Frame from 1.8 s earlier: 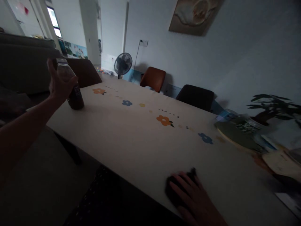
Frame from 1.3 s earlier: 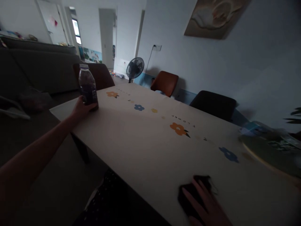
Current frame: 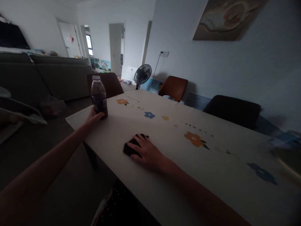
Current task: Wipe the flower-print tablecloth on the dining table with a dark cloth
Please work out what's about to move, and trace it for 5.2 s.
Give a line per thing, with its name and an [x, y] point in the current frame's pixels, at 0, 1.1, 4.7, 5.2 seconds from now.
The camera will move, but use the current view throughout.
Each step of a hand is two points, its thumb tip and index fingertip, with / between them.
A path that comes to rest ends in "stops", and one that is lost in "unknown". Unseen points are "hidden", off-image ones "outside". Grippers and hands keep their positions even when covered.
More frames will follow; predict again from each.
dark cloth: [134, 146] [116, 137] outside [138, 158]
right hand: [131, 156]/[127, 143] [111, 144]/[110, 135] outside [133, 162]/[133, 157]

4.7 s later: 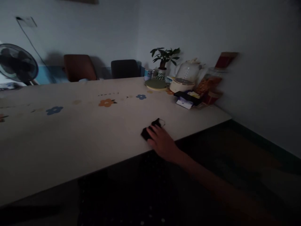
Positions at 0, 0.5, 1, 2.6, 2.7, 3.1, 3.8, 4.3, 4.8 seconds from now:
dark cloth: [150, 130] [59, 154] [96, 115] hidden [116, 92] [84, 100] [79, 121] [114, 112] [105, 114]
right hand: [149, 138]/[147, 129] [54, 161]/[53, 158] [93, 101]/[91, 112] unknown

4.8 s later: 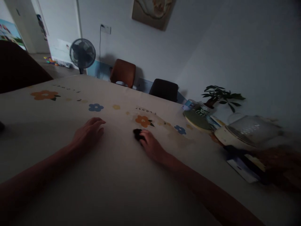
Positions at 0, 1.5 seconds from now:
dark cloth: [139, 134] [161, 116]
right hand: [141, 139]/[139, 134] [159, 106]/[160, 111]

